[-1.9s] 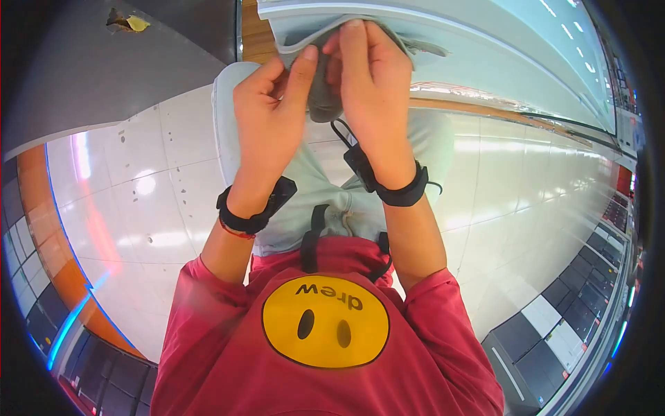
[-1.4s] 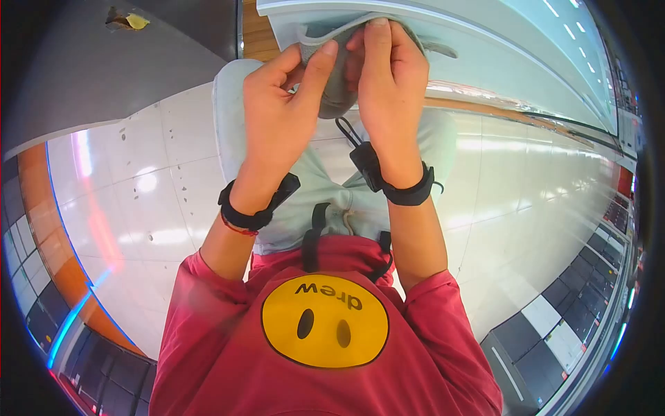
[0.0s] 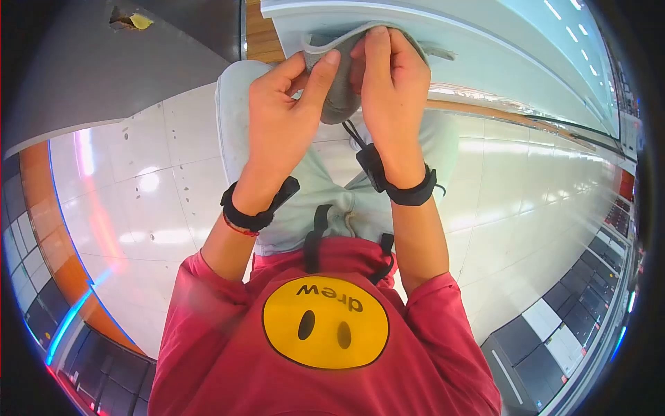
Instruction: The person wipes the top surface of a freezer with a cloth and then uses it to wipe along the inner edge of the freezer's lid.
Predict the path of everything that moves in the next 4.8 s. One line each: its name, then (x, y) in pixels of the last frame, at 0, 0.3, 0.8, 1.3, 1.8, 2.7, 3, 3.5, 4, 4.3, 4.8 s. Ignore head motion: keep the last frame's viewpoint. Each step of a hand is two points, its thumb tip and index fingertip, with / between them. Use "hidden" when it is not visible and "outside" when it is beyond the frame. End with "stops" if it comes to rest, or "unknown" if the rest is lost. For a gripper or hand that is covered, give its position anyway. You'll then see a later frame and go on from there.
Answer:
gray cleaning cloth: (343, 67) (302, 69) (302, 70) (301, 71) (300, 71) (301, 70) (305, 70) (305, 70) (303, 70) (310, 76) (315, 79)
left hand: (337, 60)/(332, 71) (292, 65)/(295, 73) (292, 67)/(295, 78) (290, 68)/(289, 88) (288, 66)/(289, 86) (292, 63)/(292, 87) (293, 65)/(296, 74) (293, 65)/(298, 76) (294, 63)/(299, 72) (300, 70)/(302, 82) (301, 71)/(305, 81)
right hand: (373, 31)/(357, 60) (320, 39)/(314, 63) (322, 33)/(316, 63) (322, 34)/(313, 61) (319, 35)/(315, 62) (318, 37)/(314, 62) (320, 38)/(318, 63) (319, 38)/(318, 61) (318, 36)/(315, 60) (328, 45)/(322, 68) (331, 54)/(327, 75)

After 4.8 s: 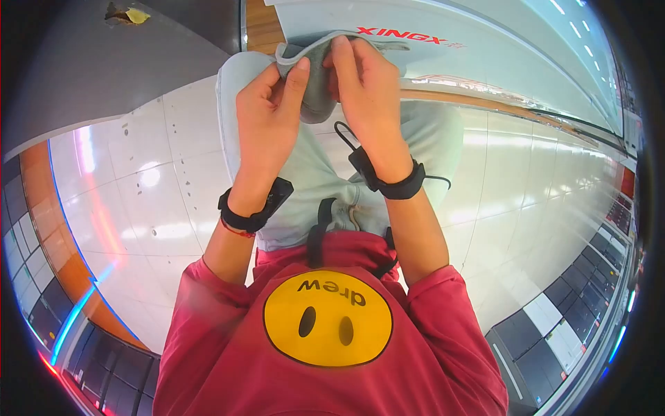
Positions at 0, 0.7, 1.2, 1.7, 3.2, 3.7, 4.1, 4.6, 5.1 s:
gray cleaning cloth: (319, 71) (335, 90) (341, 95) (320, 64) (322, 65) (318, 65) (317, 66) (321, 70) (322, 69)
left hand: (305, 62)/(309, 73) (296, 110)/(290, 88) (297, 99)/(289, 84) (304, 39)/(304, 42) (306, 49)/(300, 41) (302, 56)/(297, 49) (301, 51)/(296, 44) (306, 49)/(301, 46) (303, 51)/(300, 54)
right hand: (336, 44)/(332, 66) (368, 90)/(351, 99) (368, 108)/(356, 95) (340, 30)/(343, 38) (333, 29)/(335, 57) (329, 30)/(332, 60) (332, 29)/(330, 59) (337, 33)/(331, 63) (339, 30)/(332, 63)

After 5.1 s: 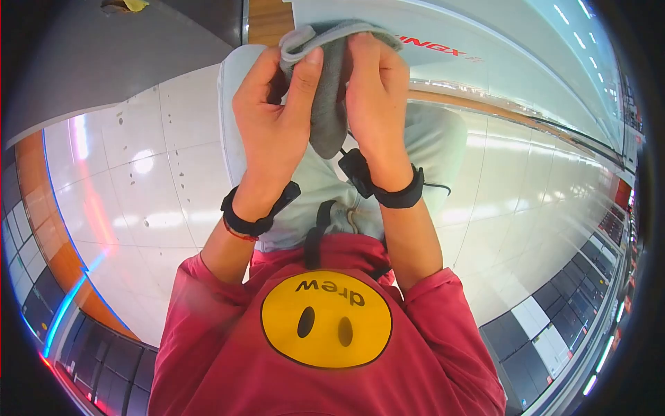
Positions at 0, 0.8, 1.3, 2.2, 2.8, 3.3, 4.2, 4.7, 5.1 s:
left hand: (314, 54)/(309, 56) (310, 54)/(308, 55) (314, 52)/(312, 60) (314, 50)/(315, 54) (313, 56)/(312, 65) (307, 60)/(310, 56) (308, 61)/(309, 74) (309, 58)/(308, 72) (314, 61)/(312, 77)

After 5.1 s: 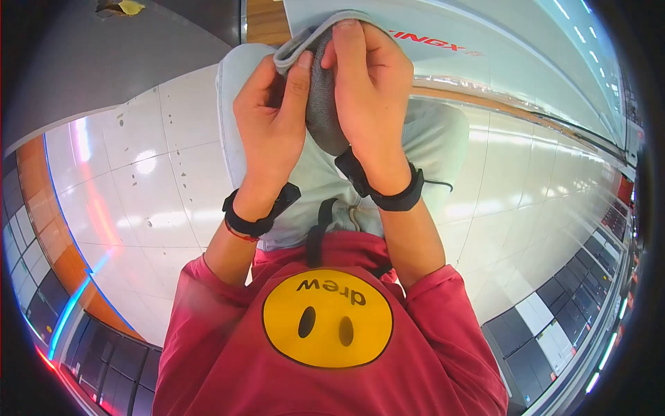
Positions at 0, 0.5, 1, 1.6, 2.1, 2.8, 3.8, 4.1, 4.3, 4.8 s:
left hand: (307, 59)/(306, 75) (306, 60)/(306, 77) (307, 62)/(305, 79) (306, 65)/(304, 80) (308, 62)/(311, 73) (310, 57)/(311, 70) (305, 66)/(307, 75) (302, 58)/(308, 58) stops

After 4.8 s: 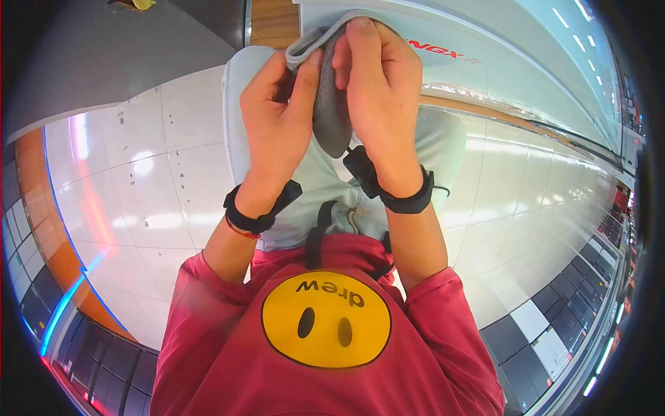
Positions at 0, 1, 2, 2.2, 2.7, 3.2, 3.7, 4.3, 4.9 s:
gray cleaning cloth: (328, 73) (331, 80) (325, 71) (334, 77) (361, 76) stops
left hand: (315, 58)/(319, 61) (317, 62)/(321, 62) (317, 56)/(322, 55) (322, 51)/(323, 56) (351, 44)/(344, 65) (348, 42)/(342, 57) (352, 48)/(341, 78) (347, 41)/(362, 59) (350, 42)/(336, 70)
right hand: (356, 21)/(337, 64) (358, 32)/(343, 69) (350, 25)/(337, 62) (353, 37)/(346, 62) (385, 39)/(374, 65) (374, 44)/(363, 69) (379, 45)/(365, 69) (368, 37)/(368, 57) (366, 39)/(370, 62)

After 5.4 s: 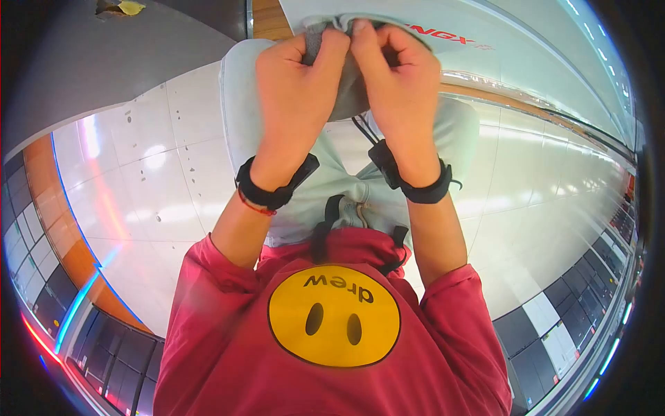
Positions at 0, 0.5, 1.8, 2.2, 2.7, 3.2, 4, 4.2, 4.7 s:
gray cleaning cloth: (350, 64) (351, 56) (327, 50) (326, 50) (326, 48) (320, 46) (331, 44) stops
left hand: (336, 34)/(322, 67) (338, 37)/(323, 67) (321, 42)/(315, 53) (319, 42)/(316, 46) (315, 44)/(313, 55) (316, 37)/(314, 51) (323, 52)/(312, 74) (321, 53)/(303, 82) (319, 51)/(303, 79)
right hand: (356, 28)/(366, 54) (357, 31)/(366, 58) (331, 32)/(333, 50) (329, 28)/(332, 51) (331, 29)/(338, 58) (327, 25)/(336, 57) (334, 30)/(337, 56) stops

